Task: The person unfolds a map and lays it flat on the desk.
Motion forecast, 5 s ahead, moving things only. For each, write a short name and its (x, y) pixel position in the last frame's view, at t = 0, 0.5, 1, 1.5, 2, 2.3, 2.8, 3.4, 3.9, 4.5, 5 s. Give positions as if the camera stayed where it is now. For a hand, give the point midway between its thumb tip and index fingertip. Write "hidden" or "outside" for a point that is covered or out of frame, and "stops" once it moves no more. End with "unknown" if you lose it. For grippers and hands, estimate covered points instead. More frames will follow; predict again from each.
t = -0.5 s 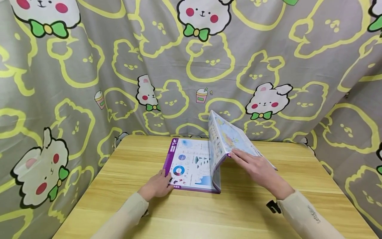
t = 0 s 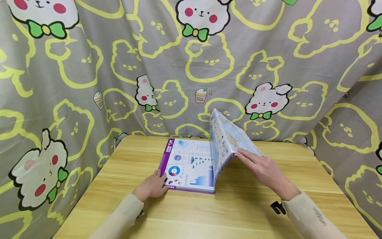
folding world map with purple border: (218, 153) (221, 151) (221, 151) (221, 152) (220, 153) (218, 154) (217, 155) (216, 159) (216, 160) stops
right hand: (242, 159) (248, 161) (252, 162) (256, 165) (258, 168) (257, 169) (257, 174) (256, 180) (256, 184) (253, 186) (252, 190)

